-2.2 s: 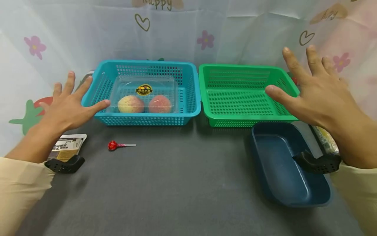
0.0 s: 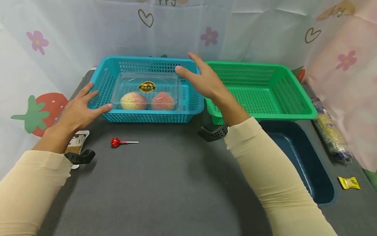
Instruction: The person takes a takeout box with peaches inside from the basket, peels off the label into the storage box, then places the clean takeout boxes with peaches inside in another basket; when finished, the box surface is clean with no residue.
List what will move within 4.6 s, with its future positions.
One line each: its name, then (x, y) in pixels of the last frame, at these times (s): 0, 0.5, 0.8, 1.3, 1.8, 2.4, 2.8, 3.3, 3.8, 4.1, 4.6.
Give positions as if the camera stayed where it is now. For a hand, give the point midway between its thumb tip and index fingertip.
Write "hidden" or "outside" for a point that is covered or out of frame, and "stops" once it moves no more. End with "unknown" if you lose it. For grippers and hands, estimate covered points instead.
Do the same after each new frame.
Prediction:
clear plastic takeout box with two peaches: (147, 92) (147, 92) (147, 92) (147, 93) (149, 90) (158, 82) (161, 82) (174, 100) (185, 123) (191, 136) (199, 148)
round black and gold label sticker: (147, 87) (147, 87) (147, 87) (147, 86) (147, 83) (159, 71) (164, 70) (177, 88) (188, 112) (196, 125) (202, 138)
right hand: (181, 64) (171, 74) (168, 80) (167, 88) (167, 83) (181, 73) (192, 74) (211, 92) (222, 114) (229, 126) (232, 138)

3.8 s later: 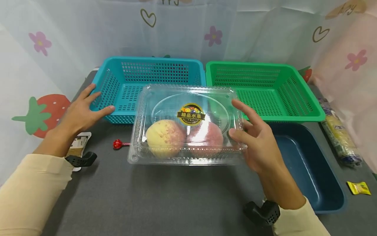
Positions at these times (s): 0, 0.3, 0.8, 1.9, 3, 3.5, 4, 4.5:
clear plastic takeout box with two peaches: (188, 126) (195, 140) (202, 151) (205, 156) stops
round black and gold label sticker: (191, 114) (200, 128) (206, 141) (205, 147) stops
right hand: (227, 116) (234, 129) (237, 141) (232, 146) stops

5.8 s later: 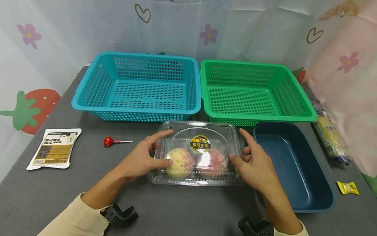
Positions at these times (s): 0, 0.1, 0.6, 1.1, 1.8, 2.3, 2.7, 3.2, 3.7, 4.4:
round black and gold label sticker: (200, 144) (200, 144) (200, 144) (199, 145) (200, 144) (223, 137) (252, 137) (276, 145) (278, 153) (273, 159)
right hand: (229, 140) (229, 138) (205, 133) (197, 137) (200, 134) (222, 127) (249, 126) (270, 133) (271, 142) (265, 148)

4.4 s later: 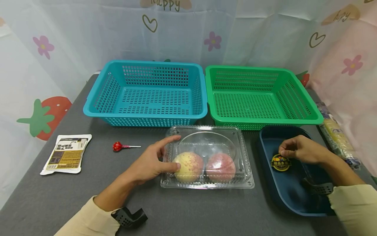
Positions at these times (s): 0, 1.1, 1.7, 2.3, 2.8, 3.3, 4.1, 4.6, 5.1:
clear plastic takeout box with two peaches: (207, 157) (207, 157) (207, 158) (207, 157) (207, 158) (205, 158) (216, 152) (242, 115) hidden
left hand: (178, 149) (178, 149) (178, 149) (178, 150) (178, 150) (175, 151) (178, 143) (196, 105) unknown
right hand: (272, 151) (277, 141) (295, 117) (301, 105) (295, 109) (294, 112) stops

